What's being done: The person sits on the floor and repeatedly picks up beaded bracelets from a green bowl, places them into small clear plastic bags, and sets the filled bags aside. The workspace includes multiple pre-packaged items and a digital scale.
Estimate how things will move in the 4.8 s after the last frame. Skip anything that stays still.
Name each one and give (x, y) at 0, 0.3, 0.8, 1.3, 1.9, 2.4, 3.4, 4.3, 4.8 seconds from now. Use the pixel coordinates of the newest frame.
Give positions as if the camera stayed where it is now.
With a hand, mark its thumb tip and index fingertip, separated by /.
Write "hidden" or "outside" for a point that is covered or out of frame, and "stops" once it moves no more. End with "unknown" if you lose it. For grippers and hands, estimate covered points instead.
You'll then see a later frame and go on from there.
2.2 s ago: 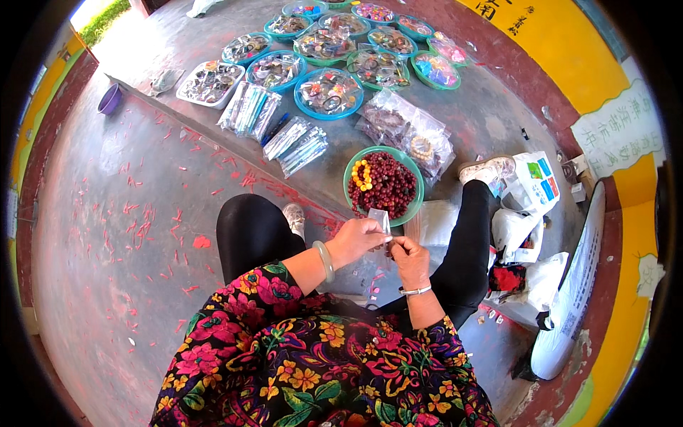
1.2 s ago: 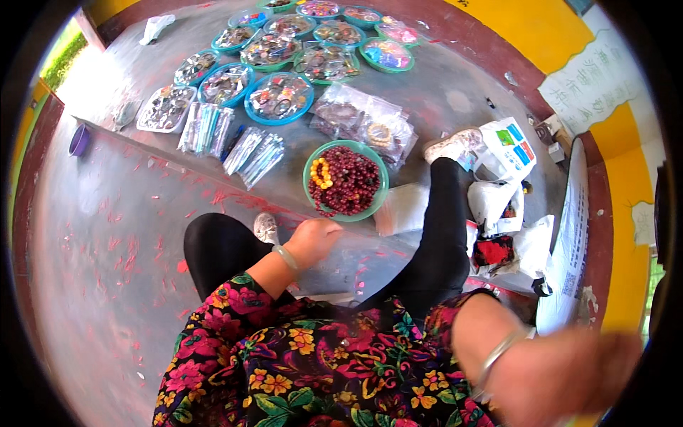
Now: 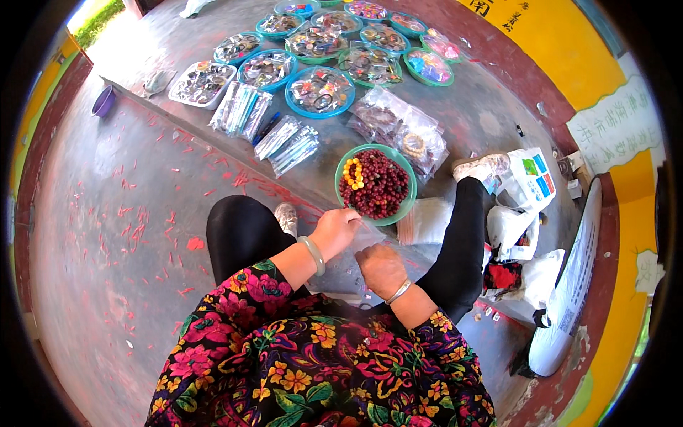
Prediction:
small clear plastic bag: (366, 235) (353, 222) hidden hidden (359, 241) (357, 245) (369, 237) (411, 193) (439, 115)
yellow bead bracelet: (353, 173) (353, 173) (353, 173) (375, 194) (375, 237) (367, 241) (364, 257) (408, 207) (436, 129)
left hand: (358, 223)/(358, 225) (355, 236)/(352, 236) (354, 240)/(353, 239) (355, 237)/(352, 238) (361, 233)/(358, 234) (365, 234)/(366, 234) (364, 203)/(373, 217) (366, 221)/(368, 222) (375, 228)/(377, 230)
right hand: (363, 263)/(364, 261) (370, 215)/(368, 206) (359, 189)/(360, 184) (388, 193)/(387, 185) (391, 244)/(387, 231) (384, 243)/(380, 236) (381, 259)/(375, 246) (420, 209)/(412, 207) (444, 154)/(439, 154)

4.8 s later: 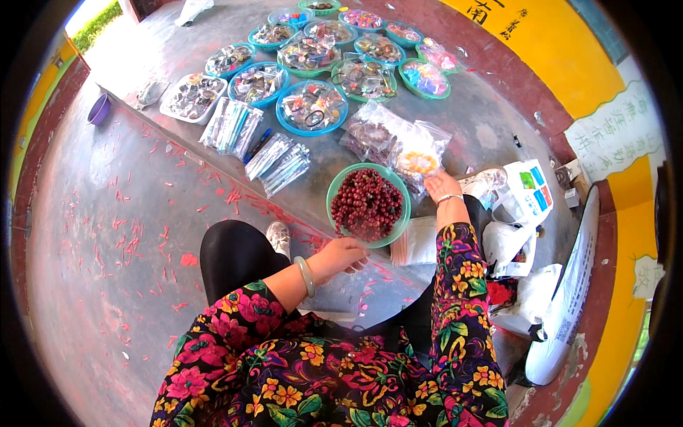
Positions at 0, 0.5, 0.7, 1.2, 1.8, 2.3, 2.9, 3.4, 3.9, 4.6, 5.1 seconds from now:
small clear plastic bag: (420, 153) (402, 163) stops
yellow bead bracelet: (418, 162) (400, 168) stops
small clear plastic bag: hidden hidden hidden hidden (372, 228) (351, 235) (352, 241) (356, 242) (351, 262) (351, 248) (343, 253)
left hand: (361, 253)/(363, 256) (360, 254)/(362, 256) (352, 254)/(354, 256) (354, 255)/(355, 257) (369, 254)/(370, 256) (361, 248)/(365, 255) (363, 253)/(363, 257) (353, 252)/(352, 253) (339, 251)/(348, 230) (335, 254)/(333, 255) (336, 253)/(331, 254)
right hand: (431, 171)/(425, 171) (414, 238)/(416, 238) (400, 247)/(402, 248) (411, 243)/(412, 246) (378, 259)/(379, 253) (370, 258)/(372, 250) (371, 256)/(369, 256) (369, 256)/(369, 257) (360, 269)/(364, 268) (362, 243)/(364, 236) (366, 232)/(370, 227)

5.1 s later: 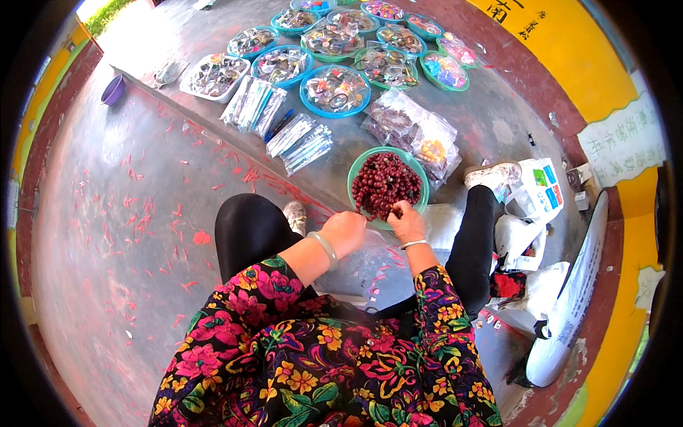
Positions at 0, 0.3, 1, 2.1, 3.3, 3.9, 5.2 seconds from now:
small clear plastic bag: (368, 232) (366, 234) (373, 237) (387, 243) (392, 235) (421, 223) (443, 136)
dark red bead bracelet: (396, 210) (403, 219) (391, 238) (387, 248) hidden (405, 244) (440, 143)
left hand: (361, 230)/(356, 231) (361, 231)/(356, 231) (373, 226)/(370, 225) (379, 231)/(380, 229) (384, 220)/(384, 222) (391, 240)/(402, 229) (384, 230)/(385, 224)
right hand: (392, 213)/(395, 209) (414, 221)/(416, 214) (412, 245)/(412, 235) (418, 233)/(417, 225) (422, 238)/(423, 237) (464, 212)/(455, 204) (455, 157)/(451, 157)

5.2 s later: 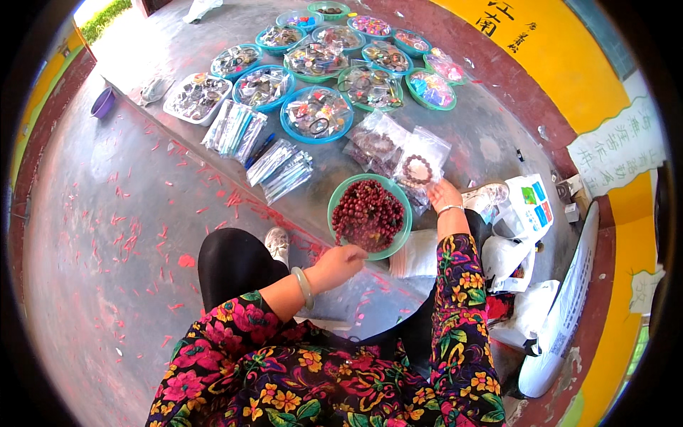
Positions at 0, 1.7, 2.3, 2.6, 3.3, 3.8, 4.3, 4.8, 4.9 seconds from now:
small clear plastic bag: hidden hidden hidden hidden hidden (423, 238) (361, 245) stops
right hand: (434, 180)/(431, 180) (371, 303)/(363, 305) (369, 292)/(363, 292) (385, 273)/(392, 269) (403, 262)/(403, 263) (420, 246)/(420, 248) (369, 264)/(364, 264) (364, 267)/(362, 267) (363, 268)/(361, 267)

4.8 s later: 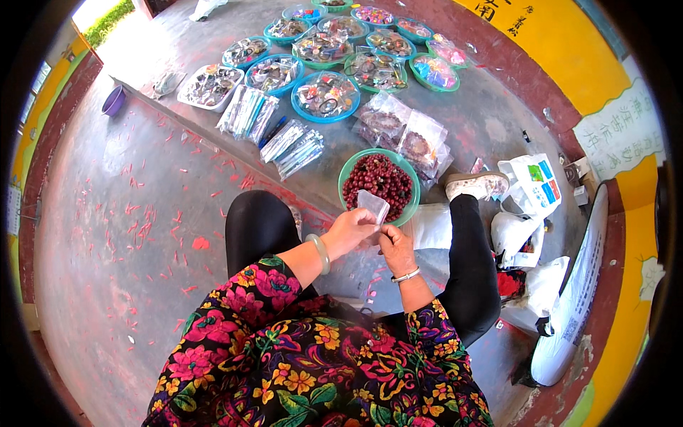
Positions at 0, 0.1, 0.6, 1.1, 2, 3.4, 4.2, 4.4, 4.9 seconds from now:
small clear plastic bag: (372, 208) (375, 209) (371, 214) (367, 223) (369, 234) (359, 235) (358, 231) (359, 233) (360, 239)
dark red bead bracelet: hidden hidden hidden hidden hidden (406, 206) (381, 233) (383, 236) (379, 240)
left hand: (376, 227)/(374, 226) (376, 227)/(374, 226) (371, 225)/(371, 226) (367, 223)/(363, 213) (353, 231)/(354, 230) (354, 230)/(353, 229) (355, 224)/(353, 221) (355, 225)/(353, 220) (356, 230)/(354, 227)
right hand: (378, 234)/(376, 234) (377, 234)/(375, 234) (389, 229)/(385, 231) (381, 234)/(383, 234) (383, 232)/(385, 230) (410, 208)/(411, 198) (397, 246)/(392, 235) (396, 249)/(391, 236) (390, 247)/(387, 236)

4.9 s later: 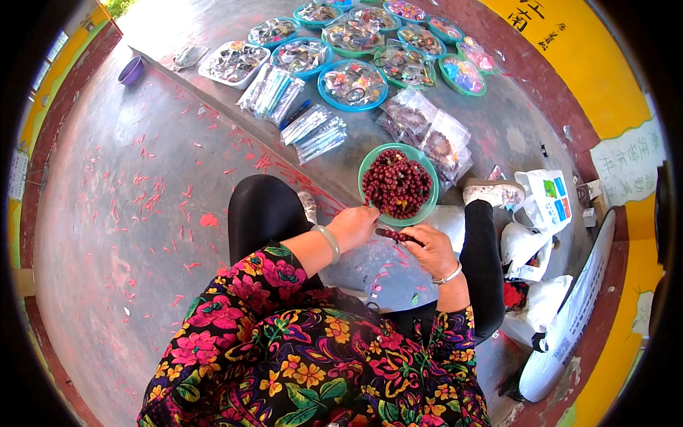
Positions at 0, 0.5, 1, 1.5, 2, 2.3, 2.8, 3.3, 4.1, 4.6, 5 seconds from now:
small clear plastic bag: (376, 233) (374, 234) (358, 220) (357, 216) (384, 229) (394, 229) (405, 223) (399, 217) (402, 198) (417, 190) (453, 143)
dark red bead bracelet: (397, 236) (386, 236) (382, 232) (385, 230) (388, 228) (390, 227) (398, 238) (387, 234) (394, 218) (414, 204) (454, 151)
left hand: (373, 224)/(371, 220) (376, 232)/(373, 230) (378, 232)/(375, 229) (381, 231)/(379, 226) (382, 222)/(383, 220) (385, 215)/(387, 220) (389, 210)/(394, 208) (387, 227)/(392, 224) (384, 213)/(392, 207) (374, 212)/(378, 211) (382, 225)/(385, 223)
right hand: (407, 244)/(405, 233) (396, 243)/(399, 242) (391, 237)/(391, 227) (386, 235)/(387, 212) (422, 230)/(428, 205) (400, 246)/(401, 219) (426, 220)/(419, 218) (428, 220)/(437, 208) (423, 221)/(419, 216) (429, 198)/(424, 196) (464, 152)/(460, 152)

